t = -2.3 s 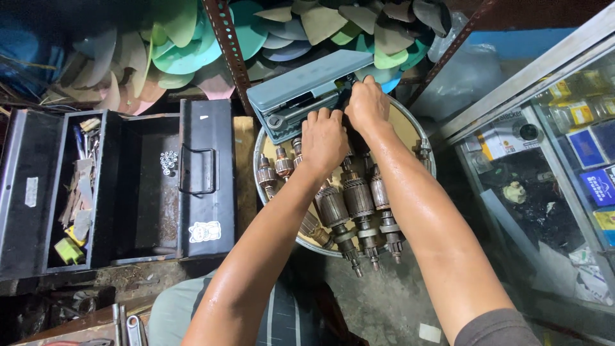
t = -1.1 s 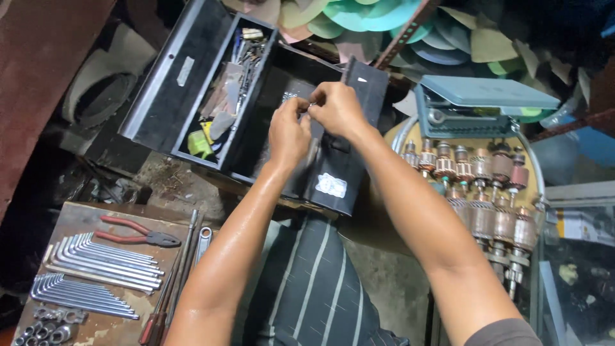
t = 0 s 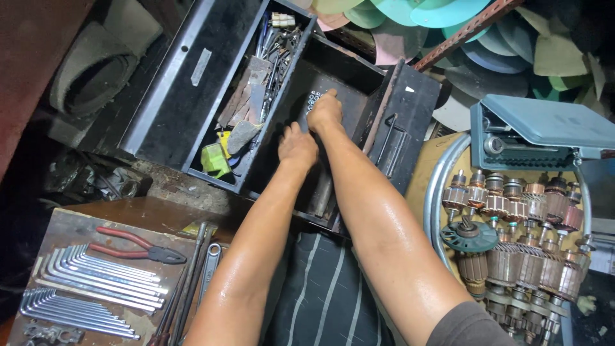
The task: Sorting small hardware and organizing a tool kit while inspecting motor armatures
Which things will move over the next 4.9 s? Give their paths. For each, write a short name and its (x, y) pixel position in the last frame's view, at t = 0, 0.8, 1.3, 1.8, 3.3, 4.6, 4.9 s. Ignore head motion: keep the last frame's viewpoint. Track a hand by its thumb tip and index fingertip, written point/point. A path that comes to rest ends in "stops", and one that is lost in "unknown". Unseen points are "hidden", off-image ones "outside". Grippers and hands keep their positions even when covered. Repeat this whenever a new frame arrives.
grey-blue socket set case: (533, 133) (533, 133) (533, 133) (533, 133) (531, 136) (515, 115) (518, 120)
left hand: (307, 139)/(304, 135) (362, 232)/(357, 208) (474, 295)/(470, 270) (498, 295)/(494, 273) (539, 99)/(503, 96) (498, 72)/(467, 90) (505, 91)/(469, 93)
right hand: (315, 117)/(332, 99) (434, 246)/(445, 219) (505, 294)/(517, 272) (501, 298)/(512, 280) (533, 176)/(541, 165) (545, 179)/(552, 169) (545, 177)/(548, 167)

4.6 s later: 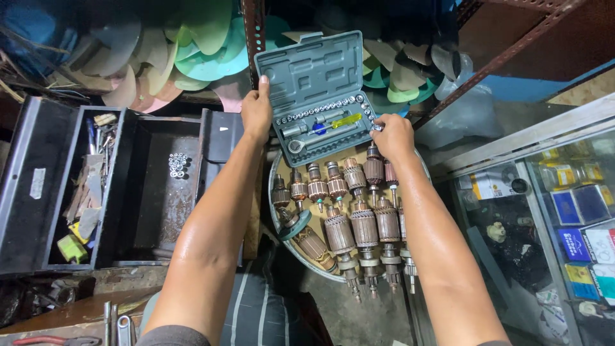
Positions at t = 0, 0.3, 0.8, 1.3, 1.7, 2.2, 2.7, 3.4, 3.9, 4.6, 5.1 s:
grey-blue socket set case: (317, 98) (319, 101) (321, 103) (323, 112) (319, 102) stops
small chrome socket: (377, 127) (377, 124) (379, 125) (375, 134) (339, 156) (249, 199) (156, 219) (164, 167) hidden hidden hidden
left hand: (264, 78)/(269, 97) (278, 88)/(271, 98) (286, 106)/(263, 103) (280, 139)/(256, 128) (284, 180)/(274, 163) (255, 218)/(246, 193) (165, 229)/(157, 208) (172, 200)/(165, 187) (198, 188)/(196, 177) (193, 193)/(192, 181) (157, 172)/(158, 161)
right hand: (374, 135)/(376, 124) (373, 133)/(375, 124) (377, 133)/(378, 123) (370, 141)/(371, 128) (337, 165)/(337, 149) (253, 210)/(251, 192) (164, 226)/(155, 211) (172, 181)/(171, 172) (185, 175)/(192, 164) (187, 170)/(195, 160) (161, 166)/(157, 167)

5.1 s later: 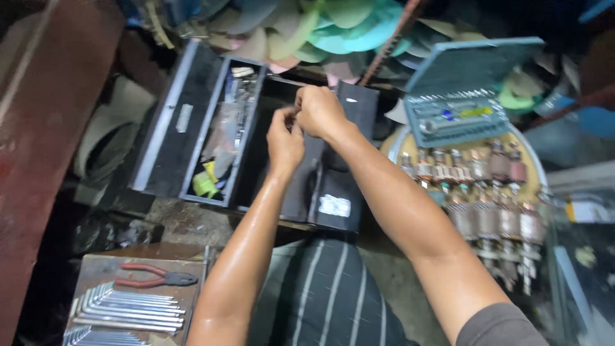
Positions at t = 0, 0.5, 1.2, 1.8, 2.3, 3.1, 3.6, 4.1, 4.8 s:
small chrome socket: hidden hidden (486, 114) (485, 115) (498, 114) (420, 122) (297, 128) hidden hidden
left hand: (295, 120)/(297, 110) (378, 122)/(377, 111) (408, 119)/(403, 107) (406, 119)/(400, 107) (408, 121)/(401, 108) (407, 138)/(404, 121) (298, 136)/(296, 126) (269, 154)/(269, 146) (274, 149)/(272, 147)
right hand: (306, 115)/(299, 116) (402, 109)/(395, 100) (488, 120)/(486, 113) (489, 122)/(485, 118) (500, 120)/(497, 115) (424, 125)/(425, 119) (301, 133)/(300, 124) (280, 138)/(283, 130) (278, 142)/(281, 136)

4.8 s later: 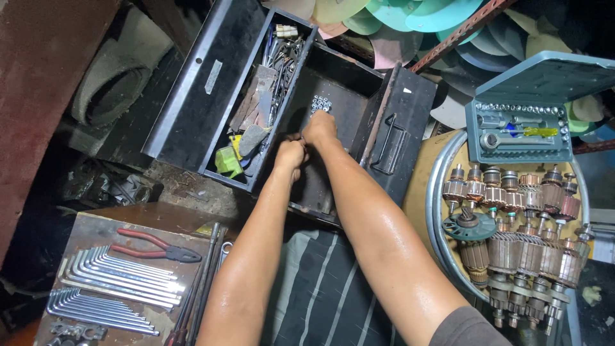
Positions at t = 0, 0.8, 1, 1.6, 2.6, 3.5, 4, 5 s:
left hand: (304, 140)/(301, 137) (305, 147)/(299, 138) (307, 144)/(301, 136) (420, 123)/(422, 113) (448, 130)/(442, 112) (451, 133)/(444, 115) (448, 133)/(442, 116) (448, 132)/(439, 115)
right hand: (310, 132)/(314, 126) (319, 114)/(321, 106) (320, 105)/(318, 95) (472, 116)/(471, 106) (459, 119)/(461, 117) (467, 124)/(463, 122) (457, 124)/(459, 122) (479, 129)/(484, 125)

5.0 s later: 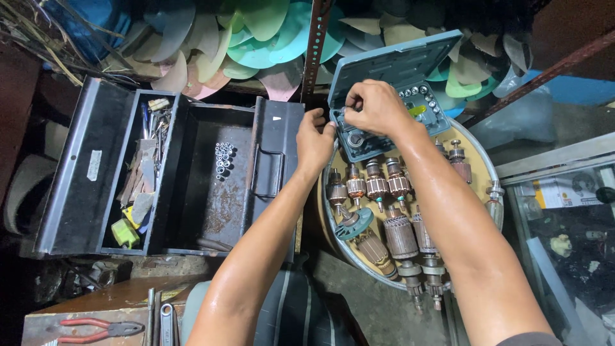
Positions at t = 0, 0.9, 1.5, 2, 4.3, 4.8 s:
small chrome socket: (346, 111) (211, 151) (239, 158) hidden hidden hidden
left hand: (330, 125)/(320, 112) (205, 162)/(205, 150) (222, 174)/(216, 157) (227, 179)/(221, 162) (278, 336)/(267, 304) (283, 244)/(278, 224)
right hand: (347, 114)/(352, 108) (220, 150)/(220, 148) (243, 152)/(249, 147) (239, 157)/(250, 143) unknown

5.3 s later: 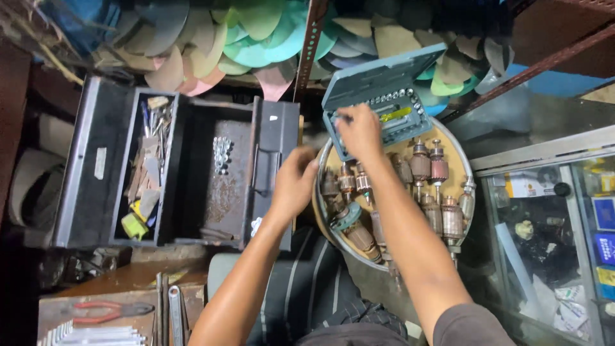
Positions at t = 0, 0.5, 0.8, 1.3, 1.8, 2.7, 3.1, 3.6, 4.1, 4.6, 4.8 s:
small chrome socket: hidden hidden hidden hidden hidden (243, 145) (198, 164) (214, 160) (231, 165) stops
left hand: (319, 164)/(315, 154) (326, 130)/(325, 113) (328, 130)/(319, 113) (330, 133)/(320, 116) (330, 134)/(319, 119) (248, 150)/(247, 142) (205, 170)/(202, 164) (213, 172)/(210, 163) (228, 172)/(225, 160) stops
right hand: (340, 124)/(340, 115) (334, 116)/(336, 112) (335, 119)/(339, 114) (334, 118)/(340, 115) (334, 121)/(341, 118) (256, 145)/(254, 138) (212, 162)/(210, 160) (231, 166)/(226, 161) (242, 161)/(246, 158) (251, 161)/(248, 164) (249, 160)/(247, 162)

